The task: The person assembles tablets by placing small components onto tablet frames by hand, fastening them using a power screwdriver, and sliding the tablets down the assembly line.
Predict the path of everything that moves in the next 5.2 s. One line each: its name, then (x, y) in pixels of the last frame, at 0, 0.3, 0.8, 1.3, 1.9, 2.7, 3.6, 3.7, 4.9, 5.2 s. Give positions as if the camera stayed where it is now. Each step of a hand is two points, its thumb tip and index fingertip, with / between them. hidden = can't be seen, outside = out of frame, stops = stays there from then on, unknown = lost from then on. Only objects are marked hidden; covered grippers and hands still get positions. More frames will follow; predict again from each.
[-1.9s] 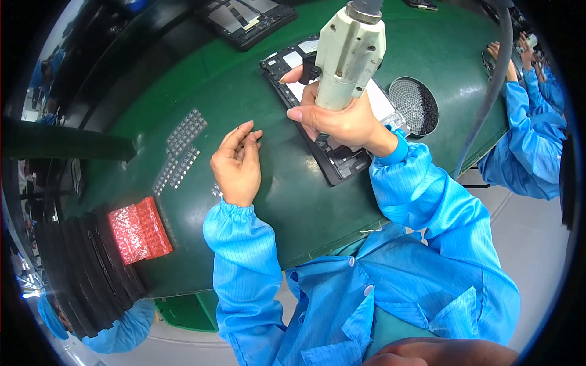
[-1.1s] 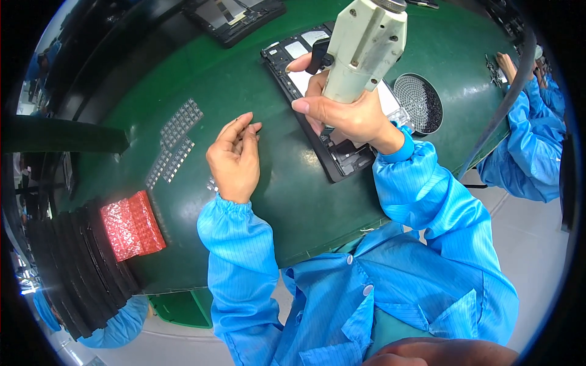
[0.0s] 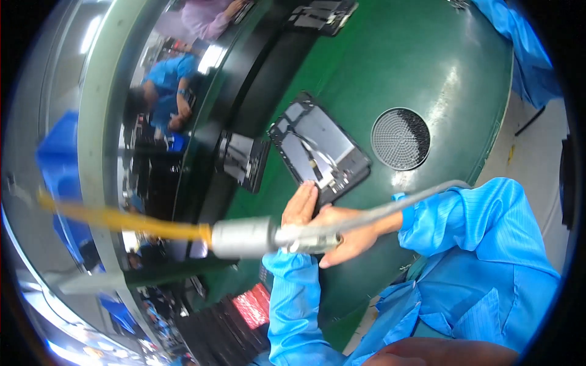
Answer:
white power screwdriver: (309, 241) (297, 227) (293, 234) (296, 209) (366, 64) (363, 73) (384, 90) (384, 91) (308, 184) (311, 183)
open black tablet frame: (319, 151) (269, 114) (254, 131) stops
open black tablet frame: (243, 160) (243, 160) (238, 163) (228, 180) (354, 194) (349, 184) stops
left hand: (322, 208)/(315, 191) (290, 131)/(278, 125) (249, 191)/(240, 181) (220, 213)/(212, 214) (391, 239)/(369, 217) (319, 228)/(315, 220) (347, 226)/(342, 223) (347, 226)/(341, 223) (364, 229)/(351, 220) unknown
right hand: (325, 265)/(307, 249) (317, 249)/(302, 233) (313, 249)/(301, 233) (317, 236)/(309, 215) (357, 115)/(351, 101) (354, 113)/(350, 102) (358, 113)/(350, 86) (359, 113)/(350, 86) (304, 230)/(293, 213) (304, 228)/(294, 212)

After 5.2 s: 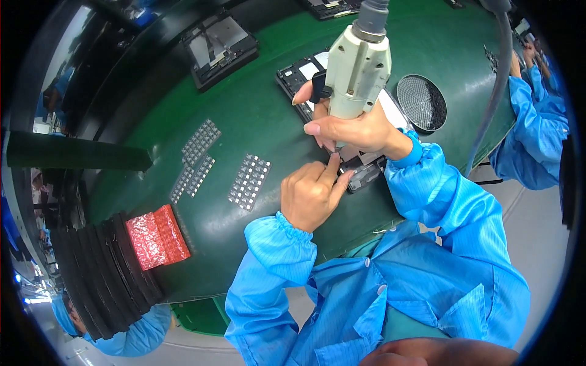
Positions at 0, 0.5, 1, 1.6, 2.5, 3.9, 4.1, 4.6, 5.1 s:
white power screwdriver: (357, 73) (382, 68) (378, 88) (367, 100) (359, 70) (300, 85) (343, 69) (448, 34) (432, 37)
clear sheet of small components: (248, 182) (248, 182) (248, 182) (248, 182) (248, 182) (253, 174) (245, 174) (232, 177) (232, 177)
right hand: (307, 126)/(301, 101) (321, 124)/(311, 91) (316, 144)/(306, 108) (320, 148)/(308, 108) (309, 127)/(302, 100) (291, 135)/(278, 98) (333, 123)/(324, 75) (420, 53)/(418, 43) (407, 57)/(406, 43)

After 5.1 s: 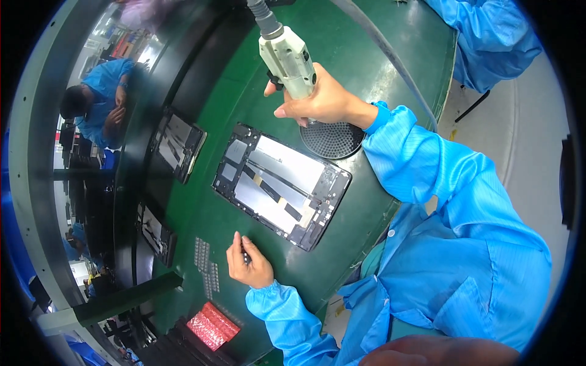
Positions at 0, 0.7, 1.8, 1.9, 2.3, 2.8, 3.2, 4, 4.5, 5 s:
white power screwdriver: (288, 62) (304, 65) (246, 191) (246, 191) (243, 188) (245, 192) (271, 132) (242, 219) (232, 224) (237, 152)
open black tablet frame: (180, 144) (180, 144) (180, 144) (180, 144) (180, 144) (180, 144) (180, 144) (162, 182) (151, 200) (186, 227)
left hand: (242, 240)/(235, 233) (266, 226)/(262, 223) (238, 231)/(236, 223) (239, 231)/(236, 223) (238, 231)/(236, 223) (242, 232)/(239, 223) (299, 233)/(279, 222) (182, 210)/(170, 195) (153, 226)/(147, 220) (180, 271)/(168, 268)
right hand: (277, 112)/(270, 95) (279, 122)/(270, 98) (242, 246)/(226, 226) (242, 245)/(227, 225) (244, 239)/(228, 222) (247, 244)/(228, 226) (251, 202)/(233, 170) (264, 229)/(253, 221) (261, 231)/(250, 225) (261, 175)/(255, 164)

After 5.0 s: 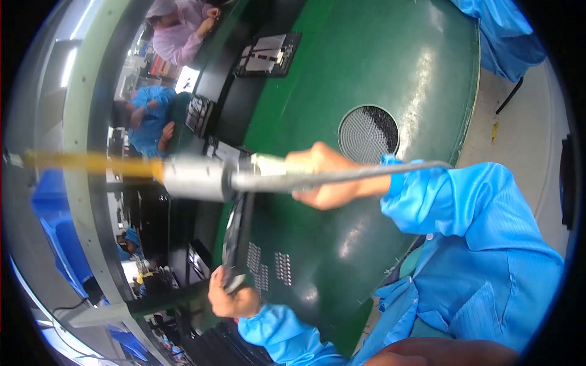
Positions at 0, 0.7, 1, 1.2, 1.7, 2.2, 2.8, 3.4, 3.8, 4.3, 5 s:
white power screwdriver: (279, 169) (322, 84) (321, 86) (319, 91) (343, 116) (344, 120) (312, 148) (284, 174) (287, 179) (298, 172) (312, 102)
open black tablet frame: (237, 233) (331, 197) (323, 189) stops
clear sheet of small components: (283, 268) (283, 268) (283, 268) (283, 268) (283, 268) (283, 268) (283, 268) (283, 268) (283, 268) (288, 261) (295, 252)
left hand: (231, 270)/(220, 267) (369, 236)/(356, 220) (328, 238)/(320, 229) (315, 242)/(303, 233) (323, 241)/(322, 238) (330, 238)/(325, 236) (361, 228)/(334, 216) (369, 223)/(336, 210) (369, 224)/(338, 212) (309, 251)/(295, 244) (288, 264)/(282, 261)
right hand: (301, 188)/(296, 179) (319, 127)/(316, 115) (320, 129)/(315, 117) (318, 134)/(312, 121) (315, 132)/(300, 83) (319, 134)/(303, 87) (294, 198)/(283, 177) (285, 218)/(275, 204) (291, 224)/(279, 211) (292, 211)/(278, 194) (301, 157)/(287, 133)

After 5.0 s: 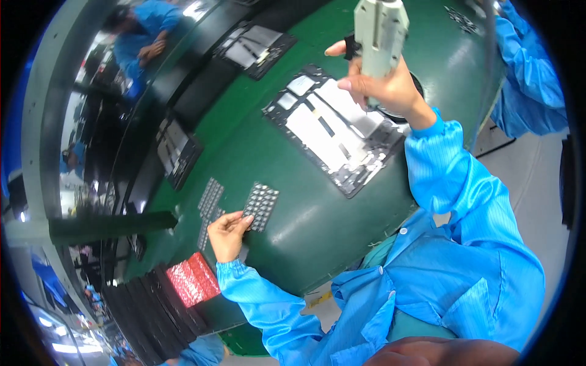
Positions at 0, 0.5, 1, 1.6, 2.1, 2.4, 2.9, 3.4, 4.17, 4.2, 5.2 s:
white power screwdriver: (380, 38) (386, 28) (383, 31) (340, 90) (328, 104) (331, 105) (349, 94) (357, 95) (281, 170) (280, 169) (302, 141)
open black tablet frame: (334, 130) (334, 130) (334, 130) (334, 130) (334, 130) (334, 130) (334, 130) (334, 130) (270, 49) (266, 48) (245, 66)
open black tablet frame: (256, 48) (256, 48) (256, 48) (256, 48) (256, 48) (256, 48) (256, 48) (256, 48) (256, 48) (256, 48) (207, 99)
clear sheet of small components: (260, 207) (263, 193) (241, 202) stops
left hand: (249, 219)/(242, 214) (268, 199)/(263, 201) (257, 196)/(251, 193) (252, 188)/(248, 184) (256, 190)/(253, 184) (254, 189)/(251, 184) (249, 193)/(249, 187) (317, 198)/(308, 181) (276, 81)/(266, 72) (272, 79)/(262, 71) (185, 144)/(176, 139)
right hand: (343, 83)/(335, 56) (364, 59)/(360, 41) (363, 61)/(360, 48) (301, 149)/(292, 121) (297, 163)/(287, 141) (299, 165)/(288, 142) (305, 152)/(294, 125) (320, 152)/(307, 116) (304, 196)/(290, 183) (304, 195)/(291, 182) (312, 168)/(305, 154)

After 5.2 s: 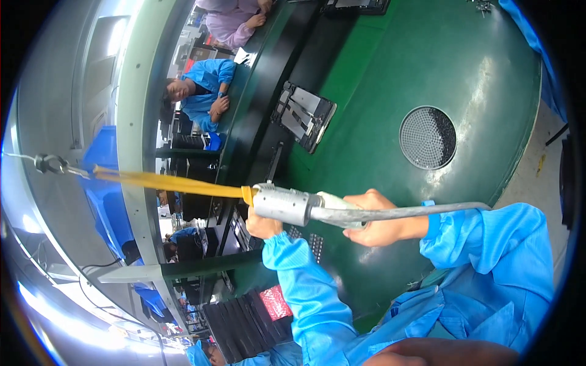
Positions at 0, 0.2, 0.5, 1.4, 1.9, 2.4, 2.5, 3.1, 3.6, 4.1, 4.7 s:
white power screwdriver: (341, 210) (356, 189) (379, 100) (383, 104) (377, 102) (400, 118) (395, 142) (392, 150) (401, 129) (332, 184) (335, 182)
open black tablet frame: (273, 169) (300, 213) (360, 208) (365, 201) stops
left hand: (266, 201)/(257, 198) (295, 231)/(288, 217) (389, 251)/(382, 237) (404, 242)/(399, 228) (355, 237)/(354, 229) (345, 236)/(342, 233) (352, 238)/(350, 234) (365, 237)/(362, 233) (389, 253)/(367, 237) (402, 233)/(379, 218) (401, 233)/(379, 218)
right hand: (350, 230)/(343, 221) (353, 209)/(345, 196) (367, 142)/(360, 123) (370, 143)/(366, 129) (369, 144)/(366, 129) (372, 140)/(369, 113) (380, 154)/(371, 122) (378, 156)/(371, 126) (371, 151)/(366, 120) (327, 224)/(318, 209) (330, 219)/(322, 205)

